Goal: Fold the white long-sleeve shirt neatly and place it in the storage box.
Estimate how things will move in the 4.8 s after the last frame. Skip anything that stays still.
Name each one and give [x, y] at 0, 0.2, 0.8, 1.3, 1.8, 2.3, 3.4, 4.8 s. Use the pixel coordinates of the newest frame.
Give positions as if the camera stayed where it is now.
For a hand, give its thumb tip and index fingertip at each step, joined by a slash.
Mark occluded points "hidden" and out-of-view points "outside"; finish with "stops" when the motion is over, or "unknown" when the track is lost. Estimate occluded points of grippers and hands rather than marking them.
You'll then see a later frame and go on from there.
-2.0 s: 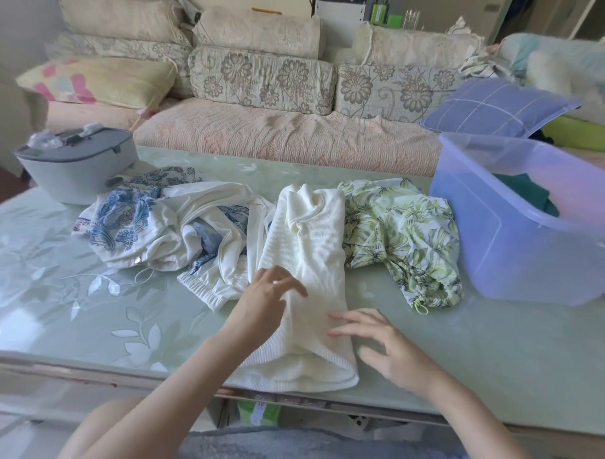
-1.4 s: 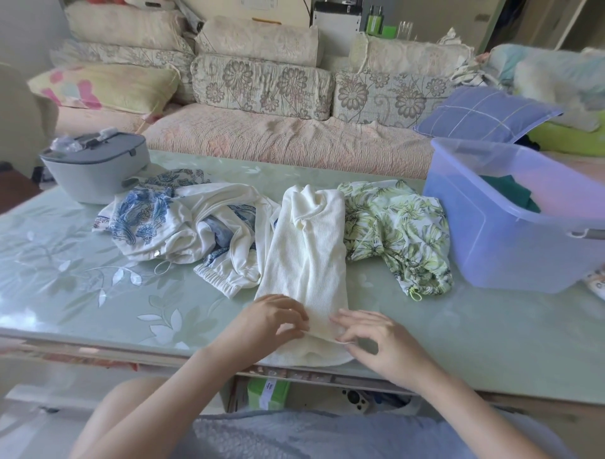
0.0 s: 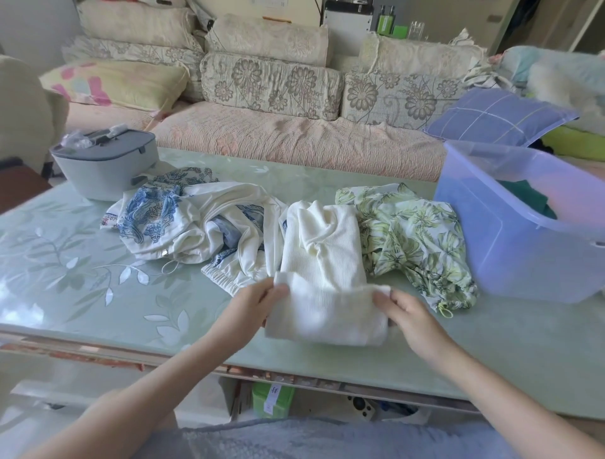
white long-sleeve shirt: [325, 279] [325, 271] [323, 271] [325, 262] [325, 292] [332, 294] [326, 282] [317, 307]
left hand: [287, 285]/[278, 306] [278, 274]/[272, 293] [296, 324]/[304, 284] [297, 296]/[293, 280] [278, 274]/[274, 296] [318, 314]/[326, 281] [303, 307]/[295, 278] [294, 294]/[292, 276]
right hand: [372, 290]/[358, 299] [364, 278]/[371, 294] [346, 336]/[342, 280] [356, 311]/[352, 290] [361, 270]/[370, 295] [361, 280]/[361, 264] [351, 325]/[353, 281] [340, 291]/[358, 252]

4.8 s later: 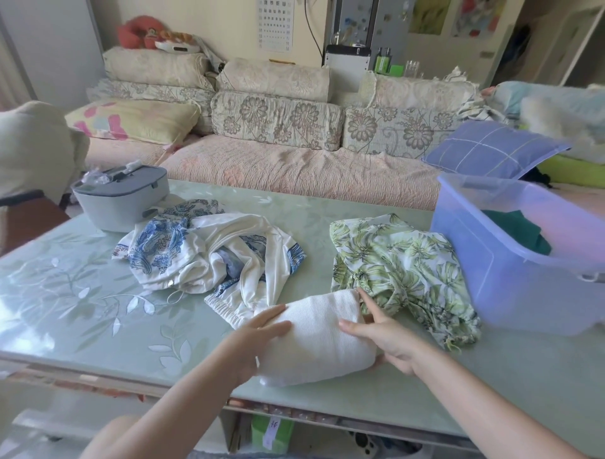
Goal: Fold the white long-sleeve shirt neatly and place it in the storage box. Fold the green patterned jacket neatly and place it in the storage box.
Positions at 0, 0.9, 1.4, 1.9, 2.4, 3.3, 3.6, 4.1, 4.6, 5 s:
white long-sleeve shirt: [314, 338] [329, 329] [474, 202] [557, 225] [523, 271] [524, 280] [523, 279] stops
left hand: [291, 325]/[290, 307] [315, 318]/[310, 294] [442, 205]/[442, 178] [535, 217]/[521, 206] [499, 262]/[483, 256] [493, 274]/[482, 266] [489, 273]/[482, 265] [508, 199]/[510, 193] [369, 215]/[369, 208] [301, 299]/[306, 290]
right hand: [335, 322]/[354, 283] [352, 330]/[359, 275] [511, 195]/[505, 147] [584, 222]/[570, 194] [548, 275]/[527, 251] [546, 297]/[516, 267] [541, 296]/[517, 265] [532, 242]/[522, 216] [414, 217]/[412, 194] [357, 293]/[368, 278]

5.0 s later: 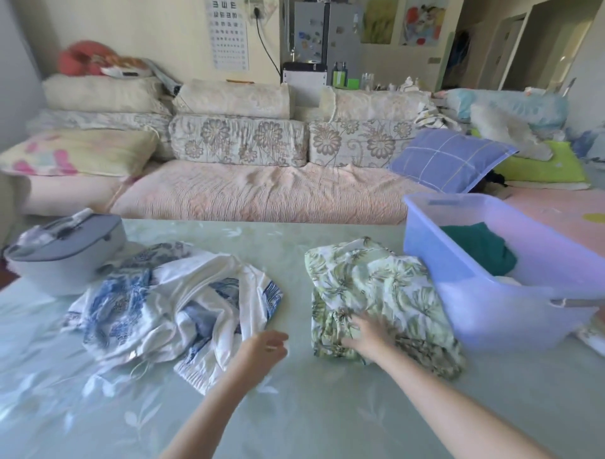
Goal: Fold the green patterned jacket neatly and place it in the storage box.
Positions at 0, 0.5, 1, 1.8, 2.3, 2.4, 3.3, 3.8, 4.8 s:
green leaf-patterned jacket: [380, 301] [346, 331] [332, 344] [326, 344] [305, 339] [303, 337] [296, 339] [291, 333] [289, 333]
left hand: [282, 352]/[286, 339] [320, 345]/[316, 311] [311, 336]/[306, 340] [316, 286]/[318, 283] [215, 315]/[212, 297] [219, 316]/[211, 285] [262, 314]/[274, 295] [236, 303]/[247, 293] [280, 340]/[273, 315]
right hand: [339, 333]/[349, 312] [345, 377]/[324, 378] [380, 336]/[351, 317] [345, 290]/[342, 285] [350, 320]/[350, 301] [346, 333]/[355, 308] [392, 320]/[389, 320] [362, 268]/[354, 266] [332, 334]/[338, 281]

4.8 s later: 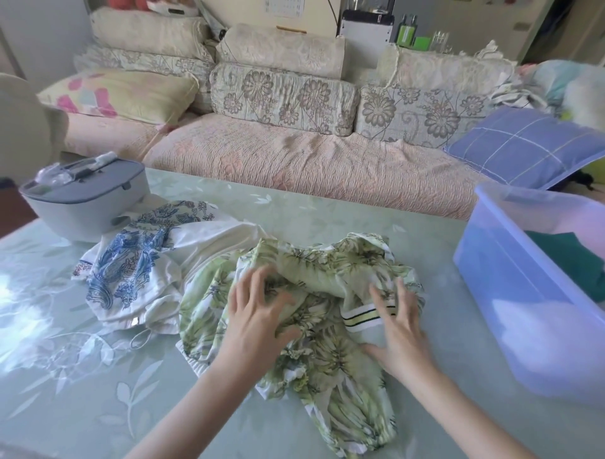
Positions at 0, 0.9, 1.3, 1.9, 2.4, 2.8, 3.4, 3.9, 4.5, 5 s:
green leaf-patterned jacket: [307, 322] [312, 331] [321, 322] [309, 318] [305, 315] [308, 308] [322, 304] [331, 301] [334, 319] [347, 326]
left hand: [297, 338]/[293, 307] [331, 308]/[341, 274] [293, 229]/[294, 237] [325, 286]/[325, 265] [303, 267]/[297, 238] [309, 277]/[310, 244] [318, 260]/[336, 246] [282, 231]/[280, 208] [327, 313]/[320, 275] [328, 302]/[343, 277]
right hand: [359, 339]/[377, 279] [375, 294]/[377, 276] [379, 358]/[365, 359] [366, 327]/[365, 296] [364, 293]/[367, 296] [415, 244]/[407, 241] [340, 328]/[341, 301] [447, 358]/[452, 365] [409, 323]/[385, 305] [354, 311]/[359, 280]

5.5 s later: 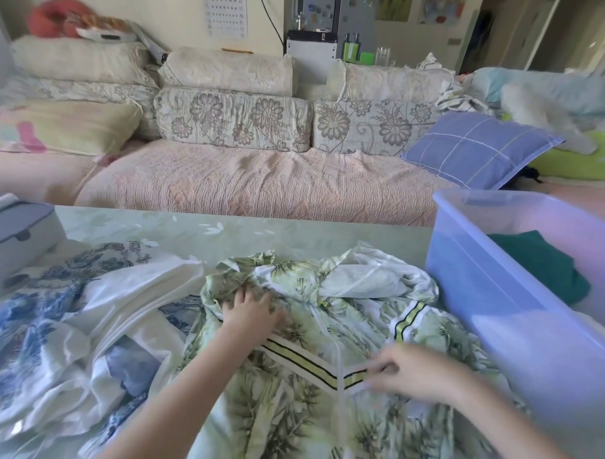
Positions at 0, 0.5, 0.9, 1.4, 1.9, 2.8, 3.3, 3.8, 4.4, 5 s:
green leaf-patterned jacket: [336, 369] [323, 360] [320, 363] [328, 368] [341, 371] [339, 357] [322, 353] [314, 359] [314, 359] [305, 348]
left hand: [285, 309]/[271, 286] [284, 368]/[279, 333] [276, 365]/[276, 359] [265, 359]/[263, 320] [275, 349]/[272, 320] [285, 253]/[283, 241] [298, 291]/[297, 269] [289, 294]/[288, 271] [281, 291]/[283, 270] [193, 349]/[194, 324]
right hand: [359, 384]/[357, 360] [340, 266]/[346, 266] [318, 259]/[317, 234] [357, 287]/[362, 283] [372, 299]/[373, 276] [361, 318]/[366, 290] [379, 288]/[395, 301] [394, 281]/[394, 280] [330, 328]/[334, 293] [265, 259]/[273, 261]

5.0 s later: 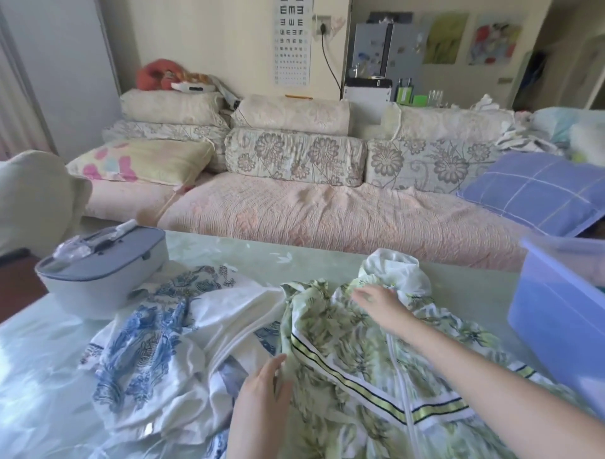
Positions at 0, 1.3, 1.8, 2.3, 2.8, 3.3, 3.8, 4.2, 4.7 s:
green leaf-patterned jacket: [397, 388] [354, 380] [336, 387] [325, 388] [299, 395] [256, 398] [219, 390] [260, 394] [320, 371]
left hand: [292, 375]/[289, 350] [210, 315]/[183, 327] [101, 356]/[77, 336] [188, 342]/[158, 322] [33, 400]/[4, 389] [49, 398]/outside outside [113, 401]/[82, 389] [113, 402]/[110, 383]
right hand: [351, 293]/[353, 295] [265, 305]/[269, 293] [246, 291]/[243, 285] [212, 325]/[216, 314] [206, 313]/[209, 311] [112, 365]/[133, 350] [94, 318]/[103, 317] [140, 344]/[140, 312] [252, 304]/[252, 297]

